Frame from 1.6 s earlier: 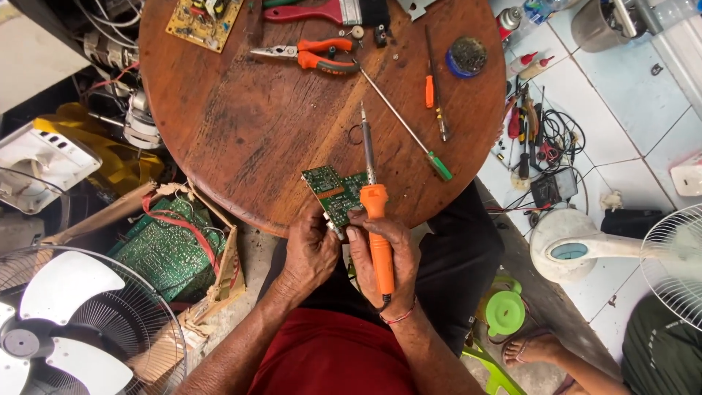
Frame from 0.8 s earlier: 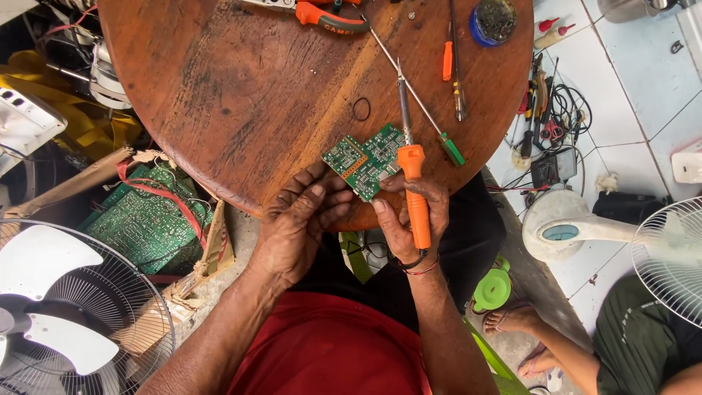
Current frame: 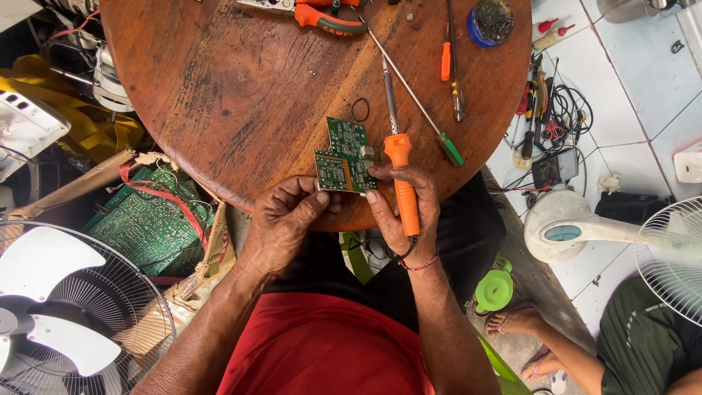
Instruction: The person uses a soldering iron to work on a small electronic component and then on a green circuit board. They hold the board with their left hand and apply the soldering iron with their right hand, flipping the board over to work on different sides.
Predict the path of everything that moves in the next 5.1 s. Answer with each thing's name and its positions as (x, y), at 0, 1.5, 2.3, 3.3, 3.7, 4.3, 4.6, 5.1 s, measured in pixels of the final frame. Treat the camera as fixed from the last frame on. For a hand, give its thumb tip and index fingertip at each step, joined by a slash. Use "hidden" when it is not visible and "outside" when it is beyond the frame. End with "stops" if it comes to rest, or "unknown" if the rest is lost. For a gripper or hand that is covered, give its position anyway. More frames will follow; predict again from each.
green circuit board: (346, 157) (326, 154) (326, 155) (326, 154) (325, 154) (326, 155) (329, 157) (329, 160)
orange-handled soldering iron: (397, 149) (378, 281) (374, 276) (373, 276) (373, 275) (376, 278) (381, 285) (384, 292)
left hand: (328, 193)/(331, 190) (303, 196)/(306, 192) (307, 198)/(308, 193) (306, 199)/(309, 194) (305, 199)/(308, 194) (307, 201)/(308, 196) (316, 208)/(316, 204) (323, 212)/(326, 207)
right hand: (364, 188)/(390, 166) (392, 327)/(397, 293) (384, 320)/(389, 288) (383, 318)/(390, 288) (387, 318)/(393, 286) (390, 320)/(397, 289) (393, 330)/(398, 298) (394, 343)/(400, 308)

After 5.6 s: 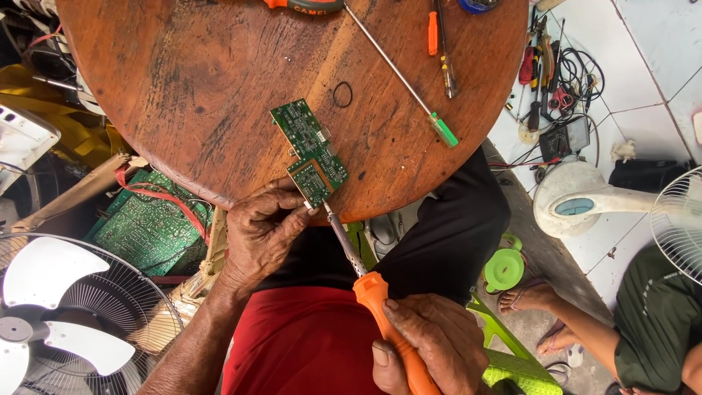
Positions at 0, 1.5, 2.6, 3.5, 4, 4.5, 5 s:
green circuit board: (309, 153) (303, 151) (303, 143) (301, 138) (305, 133) stops
orange-handled soldering iron: (371, 290) (360, 289) (360, 273) (368, 259) (373, 246) (355, 245) (354, 241)
left hand: (310, 210)/(313, 200) (309, 205)/(307, 204) (304, 195)/(292, 199) (296, 200)/(271, 184) (299, 204)/(276, 138) (286, 191)/(274, 132) (286, 188)/(275, 134)
right hand: (380, 343)/(386, 304) (357, 340)/(364, 302) (363, 315)/(360, 289) (382, 298)/(386, 270) (386, 285)/(389, 256) (364, 283)/(369, 256) (366, 274)/(368, 250)

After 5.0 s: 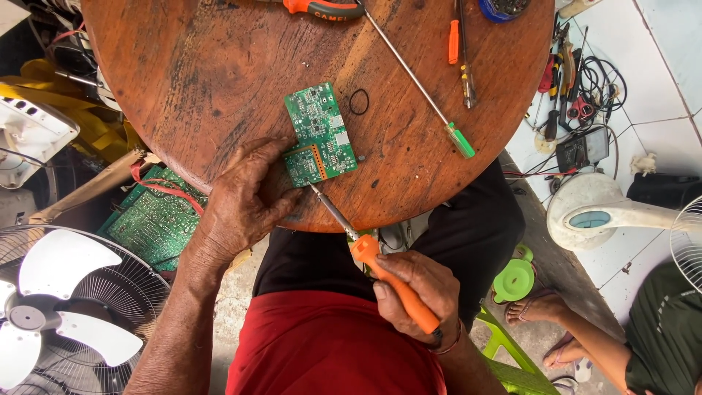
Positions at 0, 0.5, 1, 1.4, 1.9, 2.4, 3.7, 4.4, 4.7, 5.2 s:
green circuit board: (320, 135) (316, 132) (324, 162) (317, 170) (319, 173) (317, 173) (315, 170) stops
orange-handled soldering iron: (365, 250) (389, 239) (405, 272) (394, 269) (390, 272) (388, 270) (386, 267) stops
left hand: (299, 193)/(291, 139) (306, 194)/(289, 148) (329, 228)/(321, 139) (336, 218)/(308, 139) (337, 215)/(310, 137) (335, 215)/(311, 138) (335, 211)/(308, 134) (334, 210)/(305, 133) stops
right hand: (376, 285)/(379, 260) (415, 266)/(408, 243) (413, 308)/(420, 284) (397, 304)/(404, 281) (393, 307)/(401, 286) (390, 306)/(398, 283) (393, 302)/(398, 280) (383, 303)/(389, 283) stops

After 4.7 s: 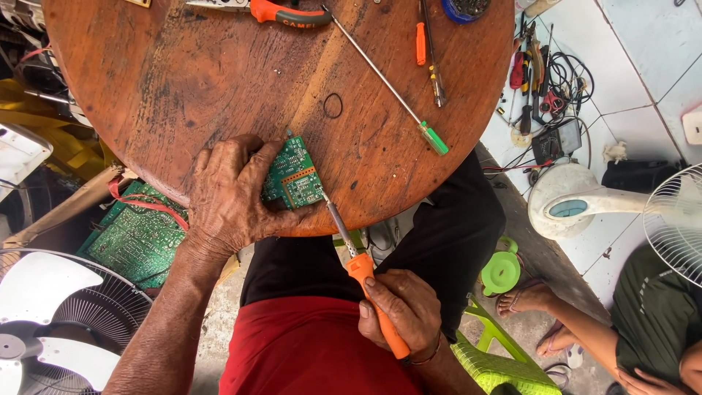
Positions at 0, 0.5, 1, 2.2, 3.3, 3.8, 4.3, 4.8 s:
green circuit board: (293, 173) (291, 172) (283, 173) (236, 152) (254, 169) (246, 161) (268, 167) (274, 175)
orange-handled soldering iron: (361, 268) (363, 264) (375, 273) (414, 258) (412, 254) (393, 268) (362, 274) (359, 273)
left hand: (315, 212)/(280, 136) (314, 207)/(279, 137) (311, 211)/(265, 133) (194, 131)/(240, 122) (262, 181)/(278, 154) (266, 201)/(230, 120) (285, 207)/(263, 130) (278, 223)/(272, 136)
right hand: (363, 302)/(367, 282) (366, 299)/(370, 279) (385, 309)/(391, 288) (415, 305)/(429, 279) (408, 304)/(418, 278) (398, 320)/(413, 286) (375, 315)/(380, 286) (372, 311)/(376, 283)

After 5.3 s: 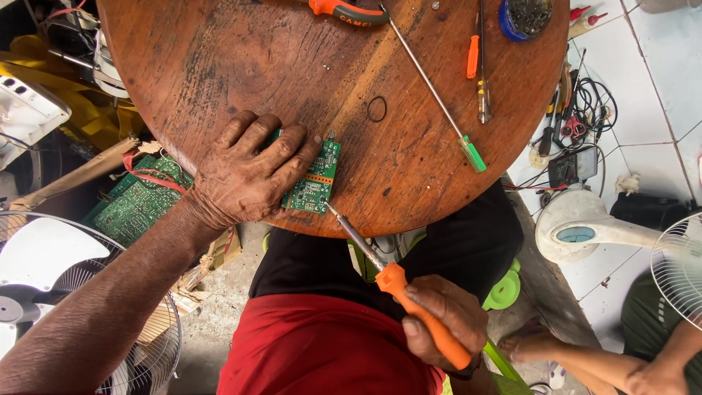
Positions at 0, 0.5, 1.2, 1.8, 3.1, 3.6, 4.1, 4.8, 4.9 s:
green circuit board: (314, 176) (308, 171) (291, 164) (306, 178) (324, 209) (338, 230) (329, 163) stops
orange-handled soldering iron: (392, 280) (424, 280) (458, 317) (434, 342) (440, 298) (462, 276) (438, 284) (427, 285) (428, 287)
left hand: (300, 172)/(316, 140) (304, 212)/(311, 132) (293, 194)/(315, 142) (307, 226)/(317, 137) (318, 178)/(338, 163) (338, 200)/(363, 188) (323, 160)/(328, 121) (326, 157)/(327, 120) (333, 169)/(328, 119)
right hand: (407, 320)/(412, 290) (445, 317)/(445, 285) (463, 339)/(463, 303) (440, 370)/(443, 331) (477, 314)/(456, 282) (502, 270)/(474, 249) (445, 315)/(449, 287) (426, 318)/(431, 288) (423, 321)/(428, 290)

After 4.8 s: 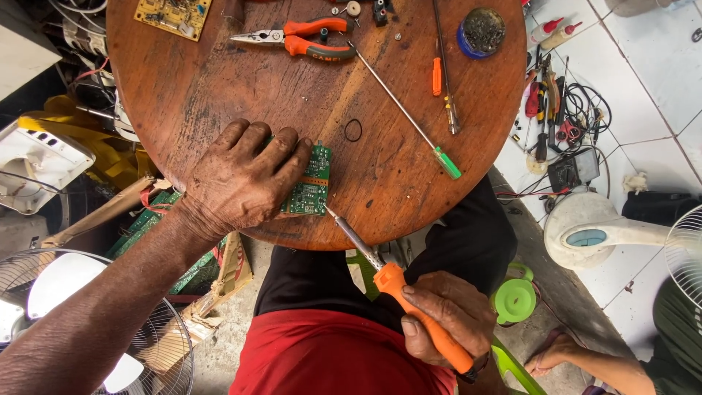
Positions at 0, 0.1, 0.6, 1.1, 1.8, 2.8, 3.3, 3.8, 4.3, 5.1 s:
green circuit board: (309, 180) (309, 179) (306, 171) (296, 167) (282, 193) (271, 203) (263, 196) (272, 221) (281, 220) (272, 224)
orange-handled soldering iron: (389, 279) (387, 279) (367, 272) (397, 238) (346, 163) stops
small orange screwdriver: (437, 67) (437, 67) (437, 67) (437, 67) (437, 67) (435, 69) (307, 232) (274, 257) (288, 254) hidden
left hand: (303, 174)/(303, 143) (311, 185)/(304, 142) (287, 161)/(295, 133) (274, 162)/(277, 130) (300, 205)/(299, 175) (281, 223)/(290, 188) (234, 232)/(288, 171) (241, 256)/(302, 196) (270, 246)/(316, 208) (285, 237)/(263, 207)
right hand: (405, 318)/(410, 288) (402, 319)/(405, 290) (370, 314)/(374, 286) (399, 276)/(408, 254) (361, 201)/(357, 189) (436, 80)/(447, 65) (318, 246)/(313, 217) (288, 268)/(280, 235) (296, 266)/(294, 230) (308, 233)/(304, 218)

